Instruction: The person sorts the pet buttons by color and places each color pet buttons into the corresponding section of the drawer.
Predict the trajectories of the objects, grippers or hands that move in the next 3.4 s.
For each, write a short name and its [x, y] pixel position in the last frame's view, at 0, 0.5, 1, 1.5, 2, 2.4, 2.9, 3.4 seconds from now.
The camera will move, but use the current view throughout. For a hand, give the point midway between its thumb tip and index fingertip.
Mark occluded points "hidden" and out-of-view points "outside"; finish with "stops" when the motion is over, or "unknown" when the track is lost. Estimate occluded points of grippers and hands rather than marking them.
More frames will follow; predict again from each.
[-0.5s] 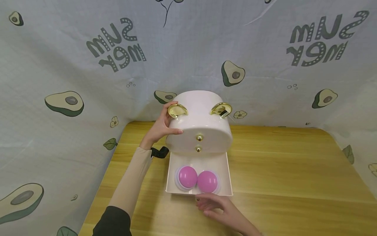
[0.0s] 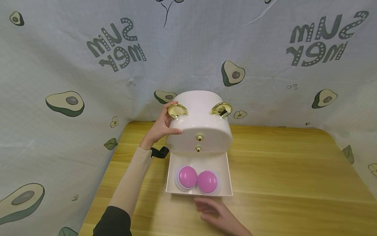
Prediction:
white drawer with gold knob: [199, 178] [199, 178] [199, 171] [198, 168] [198, 164] [198, 160] [198, 158] [198, 156]
right hand: [205, 210] [206, 206] [205, 192] [203, 184] [203, 176] [203, 169] [203, 165] [202, 161]

